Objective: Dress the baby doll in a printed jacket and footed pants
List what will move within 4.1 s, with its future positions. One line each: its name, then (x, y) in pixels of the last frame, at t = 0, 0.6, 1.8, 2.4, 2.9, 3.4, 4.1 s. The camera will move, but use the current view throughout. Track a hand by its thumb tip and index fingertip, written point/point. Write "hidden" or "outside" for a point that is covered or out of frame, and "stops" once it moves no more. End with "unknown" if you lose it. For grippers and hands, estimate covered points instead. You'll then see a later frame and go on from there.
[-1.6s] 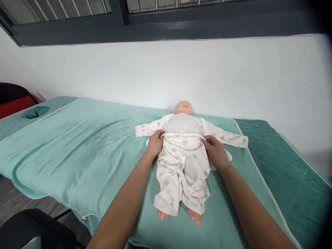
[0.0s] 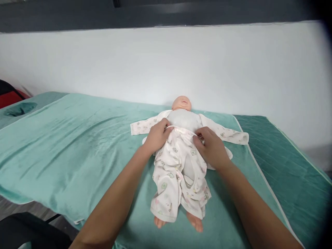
white printed baby pants: (180, 169) (179, 163) (180, 168) (180, 162) stops
baby doll: (182, 117) (182, 117) (182, 117) (183, 109) stops
left hand: (173, 127)/(171, 128) (164, 118)/(160, 122) (169, 129)/(169, 133) (168, 127)/(172, 126) (169, 126)/(174, 127) (170, 126)/(175, 127) (172, 126)/(175, 127)
right hand: (196, 137)/(197, 138) (203, 121)/(202, 127) (199, 130)/(200, 135) (201, 129)/(198, 128) (204, 129)/(205, 129) (203, 130)/(203, 132) (200, 136)/(202, 138)

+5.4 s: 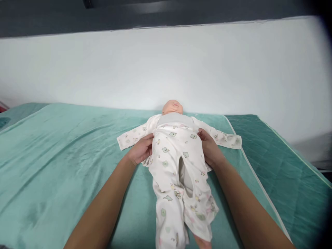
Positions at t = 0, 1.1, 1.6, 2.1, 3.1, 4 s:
white printed baby pants: (179, 178) (177, 179) (174, 178) (174, 178) (179, 171) (178, 169)
left hand: (159, 140)/(162, 133) (155, 140)/(157, 132) (161, 133)/(162, 132) (160, 123)/(157, 127) (163, 115)/(160, 118) (159, 135)/(161, 123)

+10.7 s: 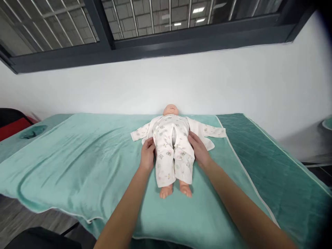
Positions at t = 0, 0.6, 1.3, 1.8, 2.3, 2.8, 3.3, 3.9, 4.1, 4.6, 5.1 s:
white printed baby pants: (173, 152) (171, 150) (163, 163) (169, 152) (168, 158) (169, 157) (171, 157) (169, 152) (169, 153) (170, 157) (169, 159)
left hand: (157, 143)/(156, 138) (163, 189)/(163, 182) (146, 204)/(150, 201) (176, 179)/(177, 176) (174, 197)/(174, 198) (166, 187)/(173, 188) (160, 158)/(164, 147) (163, 152)/(165, 144) (160, 150)/(164, 146) (155, 156)/(159, 155) (152, 156)/(155, 157)

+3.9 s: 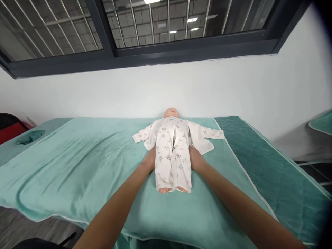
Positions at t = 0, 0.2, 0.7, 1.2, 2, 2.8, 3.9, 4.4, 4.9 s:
white printed baby pants: (172, 154) (172, 155) (173, 158) stops
white printed baby jacket: (196, 136) (196, 136) (196, 136) (196, 136) (194, 139) (167, 133) (172, 138) stops
left hand: (166, 154)/(168, 147) (164, 152)/(167, 148) (159, 158)/(162, 157) (155, 158)/(158, 159) (147, 146)/(145, 148) (172, 143)/(174, 148) (169, 118)/(169, 119) (169, 116)/(170, 116) (170, 118)/(172, 118)
right hand: (181, 155)/(177, 153) (181, 163)/(177, 162) (190, 161)/(182, 161) (200, 167)/(188, 165) (200, 139)/(203, 143) (180, 119)/(181, 123) (174, 118)/(173, 118) stops

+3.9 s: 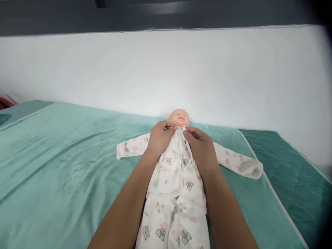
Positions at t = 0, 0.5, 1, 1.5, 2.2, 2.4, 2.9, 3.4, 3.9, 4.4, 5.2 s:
left hand: (176, 128)/(176, 128) (177, 124)/(179, 124) (178, 129)/(183, 128) (179, 129)/(181, 129) (180, 128)/(183, 126) (180, 128)/(181, 128) (180, 129)/(180, 129) (179, 129)/(181, 130) (182, 129)/(181, 131) (178, 131)/(179, 132) (175, 130)/(182, 129)

